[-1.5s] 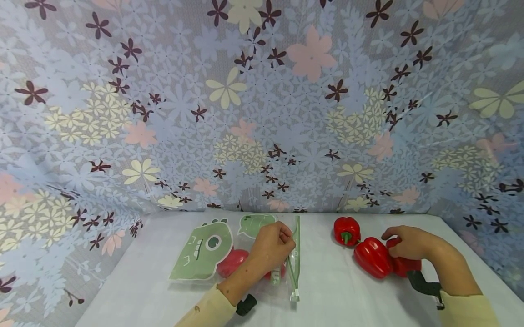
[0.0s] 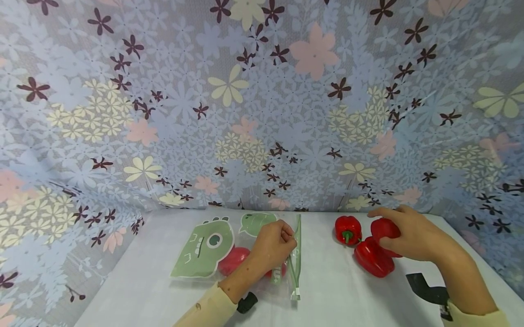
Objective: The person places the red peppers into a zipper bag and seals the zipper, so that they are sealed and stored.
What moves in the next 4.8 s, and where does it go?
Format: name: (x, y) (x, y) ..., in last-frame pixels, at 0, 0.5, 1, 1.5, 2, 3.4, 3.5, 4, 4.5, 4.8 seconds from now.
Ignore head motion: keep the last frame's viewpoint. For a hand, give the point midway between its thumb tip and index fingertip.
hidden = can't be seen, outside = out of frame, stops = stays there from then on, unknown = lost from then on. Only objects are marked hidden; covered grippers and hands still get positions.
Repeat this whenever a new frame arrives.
red bell pepper: (388, 237) (371, 236) (358, 240) (344, 239) (327, 244) (300, 258) (298, 259) (285, 265) (275, 270) (274, 269)
right hand: (381, 231) (367, 235) (355, 239) (342, 235) (328, 240) (303, 253) (304, 255) (297, 257) (293, 260) (297, 257)

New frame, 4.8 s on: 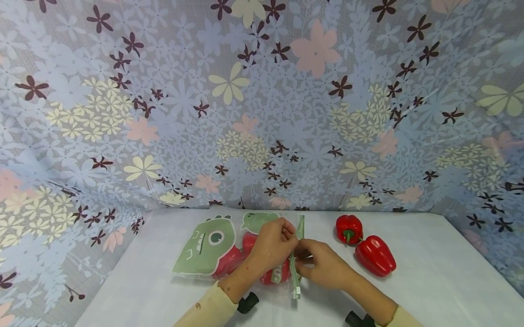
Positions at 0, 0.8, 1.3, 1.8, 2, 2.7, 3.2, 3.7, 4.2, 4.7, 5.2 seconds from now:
red bell pepper: (376, 255) (376, 255) (376, 255) (376, 255) (376, 255) (378, 259) (364, 256) (346, 247) (334, 240) (321, 237) (308, 242)
right hand: (298, 257) (324, 244) (347, 236) (364, 240) (366, 243) (369, 250) (357, 247) (347, 238) (335, 237) (324, 234) (313, 238)

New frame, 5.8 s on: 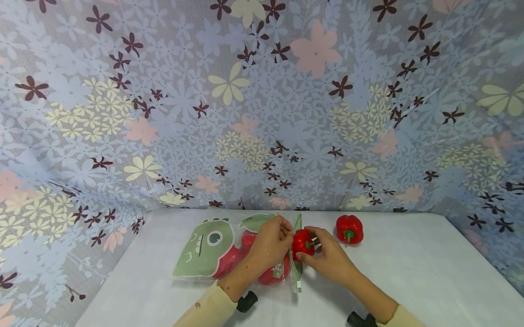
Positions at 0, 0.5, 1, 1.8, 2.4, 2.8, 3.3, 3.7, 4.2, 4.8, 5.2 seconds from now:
red bell pepper: (300, 244) (289, 246) hidden hidden hidden hidden hidden hidden hidden hidden hidden
red bell pepper: (350, 230) (350, 230) (350, 230) (350, 230) (350, 230) (350, 230) (349, 229) (350, 229) (349, 229) (335, 232) (322, 238)
right hand: (308, 239) (306, 242) (300, 247) (301, 249) (331, 224) (344, 221) (344, 227) (347, 227) (348, 226) (336, 230) (326, 234)

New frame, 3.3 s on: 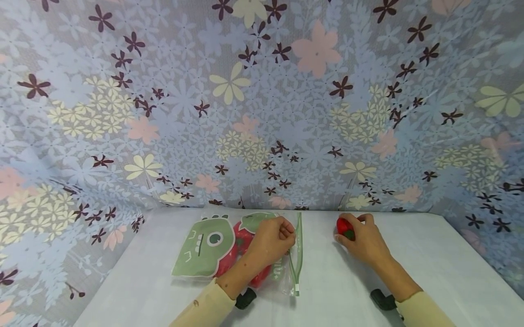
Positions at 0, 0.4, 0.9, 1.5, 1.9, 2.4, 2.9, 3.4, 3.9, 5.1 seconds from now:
red bell pepper: (348, 228) (349, 228) (349, 228) (334, 231) (322, 237) (311, 248) (304, 250) (296, 252) (289, 253) hidden
right hand: (344, 226) (346, 226) (348, 225) (336, 229) (326, 234) (315, 245) (306, 247) (305, 249) (301, 250) (295, 254)

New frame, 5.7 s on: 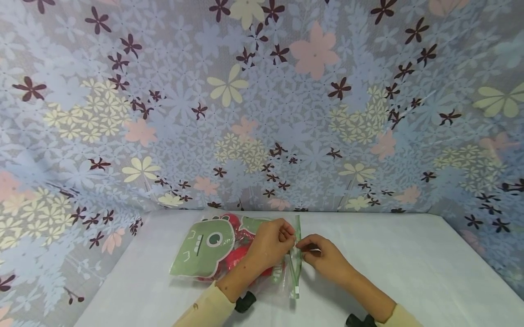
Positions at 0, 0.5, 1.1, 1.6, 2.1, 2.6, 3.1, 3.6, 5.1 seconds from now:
zipper bag with green dinosaur print: (237, 250) (238, 248) (237, 247) (238, 249) (243, 250) (242, 250) (243, 248) (246, 249) (260, 261)
red bell pepper: hidden hidden hidden hidden hidden (271, 253) (274, 250) (276, 249) (292, 258)
left hand: (301, 235) (297, 229) (296, 226) (300, 232) (313, 255) (318, 296) (319, 285) (315, 277) (333, 306)
right hand: (306, 249) (310, 259) (303, 274) (309, 275) (312, 268) (311, 269) (312, 265) (314, 271) (326, 250)

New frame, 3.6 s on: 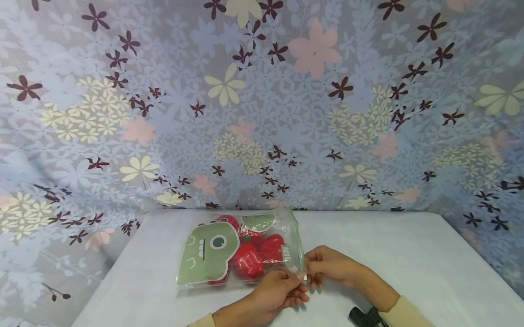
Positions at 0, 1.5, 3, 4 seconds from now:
zipper bag with green dinosaur print: (242, 248) (256, 261) (266, 259) hidden
red bell pepper: (273, 249) (288, 259) (298, 259) hidden
left hand: (311, 278) (328, 309) (332, 311) unknown
right hand: (310, 273) (323, 251) (327, 220) unknown

